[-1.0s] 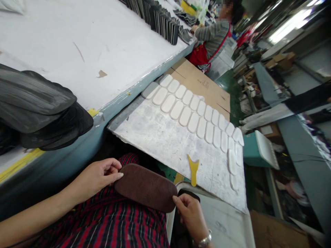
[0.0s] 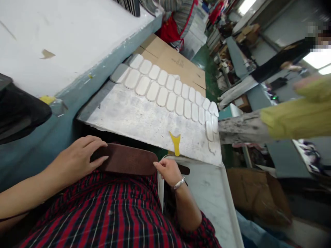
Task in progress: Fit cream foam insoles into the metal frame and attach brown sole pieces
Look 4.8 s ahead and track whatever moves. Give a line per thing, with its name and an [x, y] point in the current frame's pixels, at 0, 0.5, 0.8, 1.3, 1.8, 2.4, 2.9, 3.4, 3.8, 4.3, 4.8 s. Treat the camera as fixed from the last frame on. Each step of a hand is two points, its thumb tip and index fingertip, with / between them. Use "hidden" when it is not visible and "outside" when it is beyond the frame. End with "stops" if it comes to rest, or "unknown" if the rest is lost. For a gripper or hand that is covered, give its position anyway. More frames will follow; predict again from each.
left hand: [110, 156]/[109, 148] [138, 175]/[142, 163] [141, 174]/[146, 163] [145, 176]/[150, 165] [149, 176]/[151, 165] [147, 173]/[152, 164] [147, 175]/[153, 165] [103, 151]/[96, 153] [95, 149]/[91, 160] [91, 151]/[97, 147] [103, 155]/[109, 146]
right hand: [155, 162]/[158, 170] [157, 163]/[160, 170] [157, 163]/[159, 169] [158, 163]/[160, 170] [167, 162]/[164, 174] [157, 167]/[156, 174] [156, 170]/[159, 177] [146, 172]/[159, 150] [116, 178]/[129, 146] [100, 172]/[112, 143] [99, 174]/[109, 145]

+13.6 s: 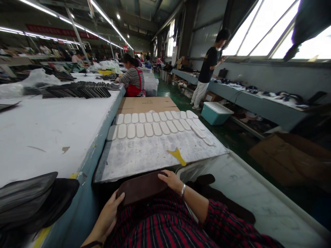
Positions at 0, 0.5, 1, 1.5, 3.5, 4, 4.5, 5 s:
stack of brown sole pieces: [143, 188] [144, 189] [131, 179] [124, 191] [93, 218] outside outside outside
right hand: [160, 176]/[158, 174] [164, 201]/[157, 179] [149, 177]/[142, 172] [134, 203]/[135, 176] [107, 166]/[107, 174] [75, 174]/[86, 184] [93, 176]/[81, 182] [71, 217]/[59, 212]

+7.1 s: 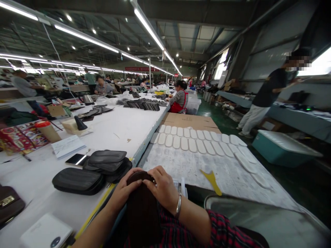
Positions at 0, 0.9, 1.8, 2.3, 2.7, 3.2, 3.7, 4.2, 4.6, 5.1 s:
stack of brown sole pieces: [143, 208] [141, 212] [133, 214] [132, 212] [156, 175] [187, 179] [188, 181] [186, 186] [171, 198] [167, 199]
left hand: [142, 180]/[144, 171] [141, 181]/[145, 176] [122, 181]/[123, 179] [124, 177]/[125, 173] unknown
right hand: [146, 181]/[146, 176] [146, 178]/[151, 183] [152, 221]/[152, 217] [144, 239]/[147, 221] [164, 201]/[160, 192] [195, 167]/[196, 170] [198, 164]/[189, 164] [195, 169]/[183, 168] [179, 181]/[174, 184] [179, 190]/[176, 177]

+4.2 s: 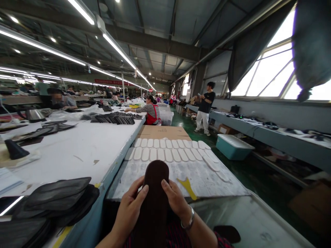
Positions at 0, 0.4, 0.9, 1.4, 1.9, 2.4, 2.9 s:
stack of brown sole pieces: [155, 201] [140, 220] [134, 223] [132, 225] [130, 227] [130, 225] [136, 221]
left hand: [147, 186]/[147, 174] [136, 189]/[143, 173] [123, 196]/[132, 178] [116, 211]/[131, 181] [114, 211]/[131, 184] [114, 204]/[130, 182] [120, 198]/[134, 179]
right hand: [162, 181]/[153, 182] [147, 198]/[144, 204] [148, 209]/[145, 194] [139, 204]/[144, 198] [136, 199]/[146, 203] [142, 187]/[148, 200] [141, 199]/[153, 204]

